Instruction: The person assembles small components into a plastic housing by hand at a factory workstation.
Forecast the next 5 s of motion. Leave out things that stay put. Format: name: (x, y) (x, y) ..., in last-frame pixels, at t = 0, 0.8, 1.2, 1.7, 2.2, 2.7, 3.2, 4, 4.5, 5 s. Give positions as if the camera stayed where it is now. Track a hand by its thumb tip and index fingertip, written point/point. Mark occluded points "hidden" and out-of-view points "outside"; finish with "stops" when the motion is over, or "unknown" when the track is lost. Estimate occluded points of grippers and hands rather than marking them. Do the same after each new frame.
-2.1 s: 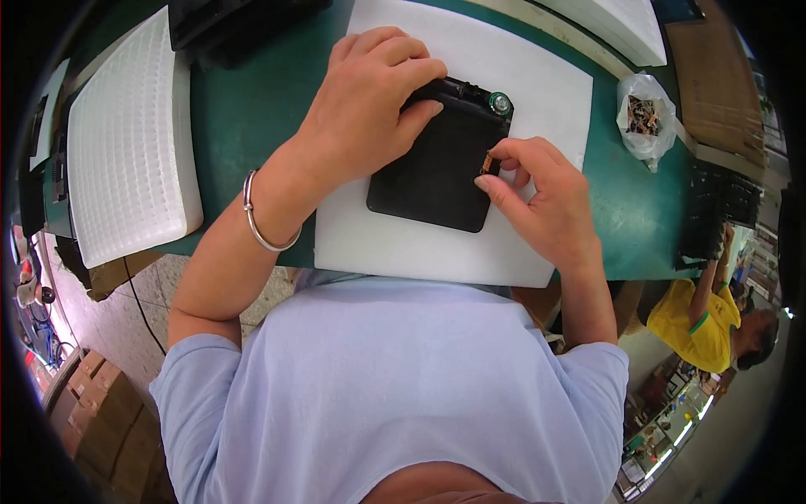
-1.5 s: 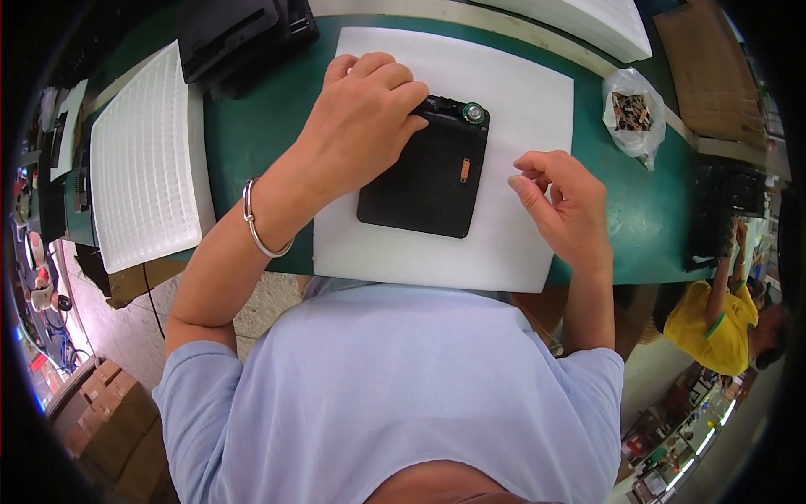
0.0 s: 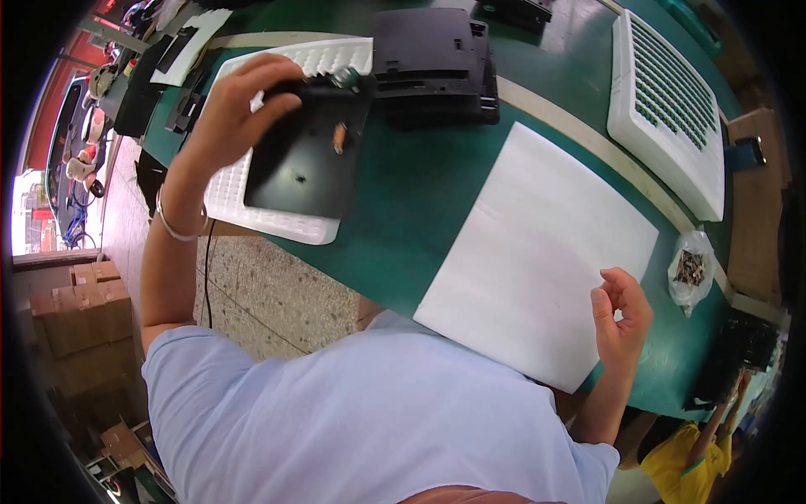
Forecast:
black plastic housing: (309, 145) (328, 88) stops
black plastic housing: (426, 53) (426, 53) (426, 53) (426, 53) (426, 53) (438, 54) (437, 37) (565, 270) (546, 276) (548, 267)
small copper-colored connector: (340, 137) (355, 78) (354, 82) (359, 84) (358, 84) (351, 80) stops
left hand: (292, 101)/(297, 75) (321, 59)/(322, 48) (322, 60)/(325, 48) (327, 60)/(329, 47) (327, 59)/(328, 44) (415, 83)/(441, 14) (428, 62)/outside (528, 172)/(539, 199) (547, 251)/(571, 224) (552, 232)/(570, 213)
right hand: (593, 292)/(602, 274) (597, 278)/(600, 267) (595, 276)/(598, 265) (595, 275)/(598, 266) (602, 276)/(604, 265) (604, 288)/(610, 278) (606, 295)/(613, 285) (604, 300)/(593, 300) (607, 300)/(606, 301) (698, 280)/(701, 276)

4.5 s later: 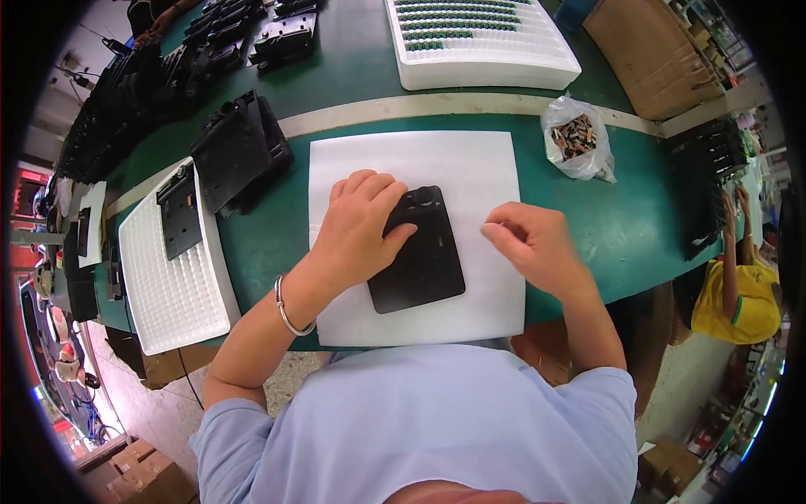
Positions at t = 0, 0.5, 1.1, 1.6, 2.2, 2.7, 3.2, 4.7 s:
left hand: (403, 229)/(404, 192) (400, 210)/(400, 184) (387, 194)/(376, 169) (375, 184)/(376, 173) (396, 204)/(391, 188) (393, 204)/(389, 187) (392, 204)/(387, 188) (389, 201)/(383, 183)
right hand: (488, 231)/(493, 231) (589, 141)/(590, 135) (565, 144)/(566, 137) (567, 142)/(566, 135) (578, 137)/(575, 124) (617, 101)/(623, 97) (606, 106)/(602, 110) (535, 254)/(546, 245)

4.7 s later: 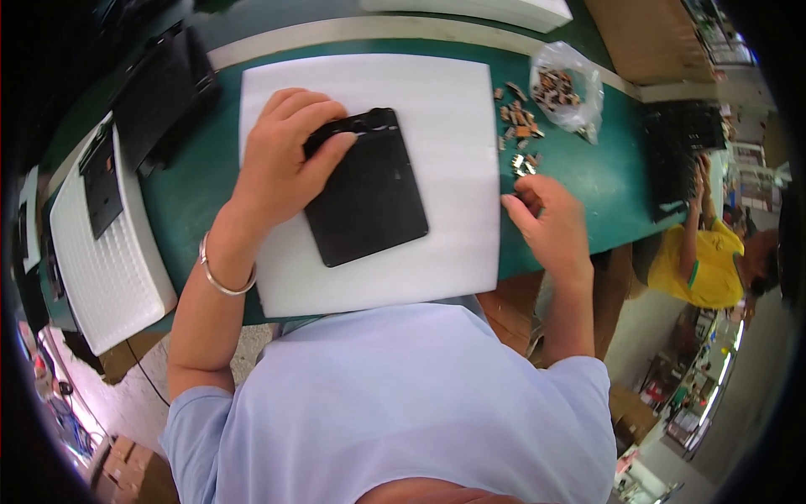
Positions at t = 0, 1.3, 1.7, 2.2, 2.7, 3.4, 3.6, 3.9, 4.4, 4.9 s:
small copper-colored connector: hidden (441, 147) (445, 152) (451, 153) (405, 168) (403, 171) stops
left hand: (341, 135)/(335, 114) (351, 149)/(348, 116) (349, 148)/(347, 116) (349, 149)/(345, 118) (349, 148)/(348, 113) (348, 146)/(350, 109) (347, 154)/(346, 118) (357, 151)/(354, 116) stops
right hand: (507, 202)/(519, 192) (443, 167)/(440, 146) (458, 174)/(456, 149) (458, 164)/(450, 145) (416, 176)/(408, 157) (416, 179)/(409, 163) (413, 188)/(409, 166) (423, 75)/(418, 56) outside outside

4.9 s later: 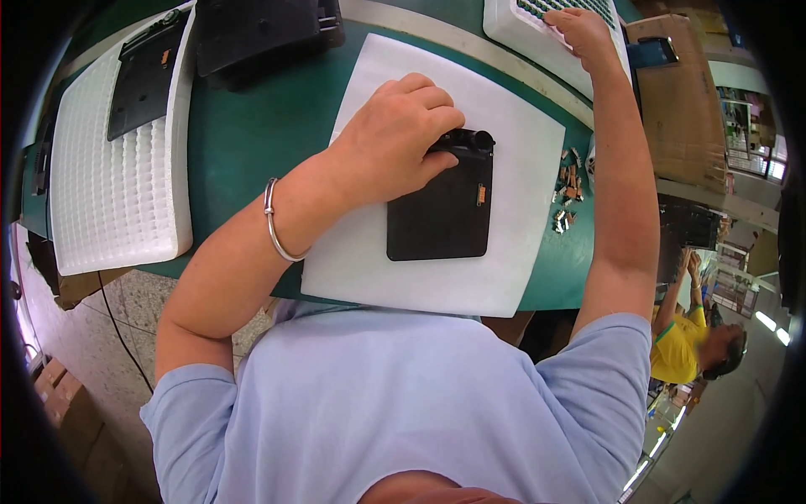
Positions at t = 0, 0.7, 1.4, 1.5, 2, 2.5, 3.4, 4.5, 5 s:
round green and silver component: (547, 18) (513, 143) (515, 143) (514, 143) (513, 144) stops
right hand: (549, 14)/(549, 18) (519, 150)/(519, 156) (515, 153)/(518, 136) (513, 152)/(520, 138) (513, 153)/(519, 139) (512, 156)/(517, 136) (509, 154)/(510, 133) (523, 148)/(521, 131) (521, 145)/(521, 140)

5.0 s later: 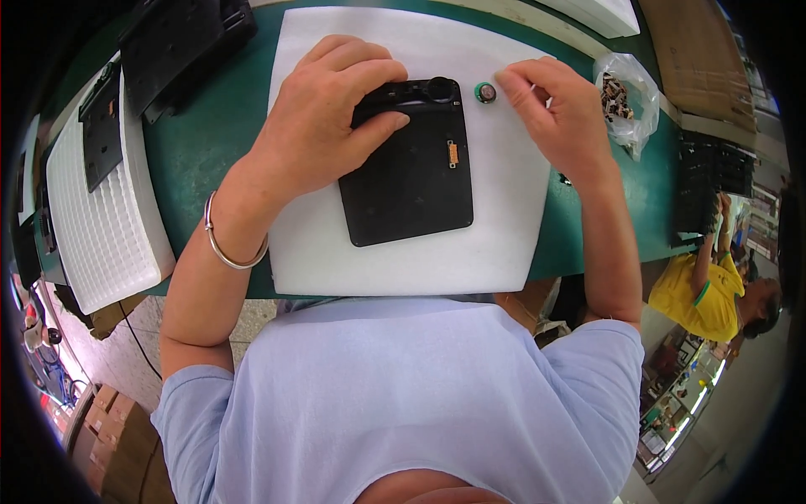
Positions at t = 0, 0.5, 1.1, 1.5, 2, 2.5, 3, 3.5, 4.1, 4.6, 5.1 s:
black plastic housing: (405, 163) (404, 161) (405, 162) (407, 162) hidden hidden hidden (403, 158) (342, 134) (85, 163) (89, 160)
small copper-colored connector: (452, 154) (452, 154) (452, 154) (452, 154) (452, 154) (452, 154) (452, 154) (452, 154) (386, 121) (79, 142) (90, 142)
round green and silver component: (485, 92) (483, 91) (465, 84) (440, 87) (438, 87) (438, 88) (437, 89) (438, 86) (382, 30) (60, 125) (76, 117)
right hand: (502, 86)/(503, 80) (494, 103)/(489, 85) (472, 95)/(473, 75) (449, 99)/(453, 82) (448, 95)/(450, 80) (451, 96)/(447, 79) (451, 93)/(445, 80) (503, 90)/(499, 73) (526, 122)/(522, 102) (538, 120)/(533, 107) (532, 128)/(527, 115)

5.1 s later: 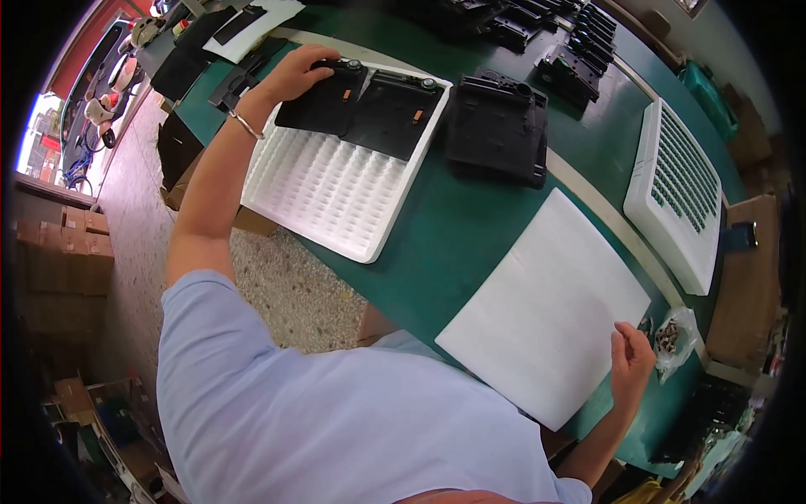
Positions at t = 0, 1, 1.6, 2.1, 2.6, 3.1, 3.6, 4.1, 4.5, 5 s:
black plastic housing: (496, 125) (496, 125) (496, 125) (486, 118) (600, 227) (589, 336) (564, 301) (559, 302) (562, 303) (567, 303)
left hand: (328, 71)/(337, 55) (340, 74)/(347, 59) (475, 148)/(501, 128) (495, 94)/(497, 60) (595, 192)/(604, 150) (567, 294)/(564, 275) (554, 266)/(561, 247) (562, 258)/(575, 245) (560, 278)/(576, 248) (556, 308)/(578, 276)
right hand: (616, 335)/(617, 327) (612, 335)/(614, 325) (672, 248)/(671, 241) (609, 325)/(612, 315) (615, 348)/(620, 332) (611, 350)/(609, 319) (595, 277)/(601, 258) (629, 375)/(635, 369) (617, 370)/(628, 362) (620, 366)/(630, 356)

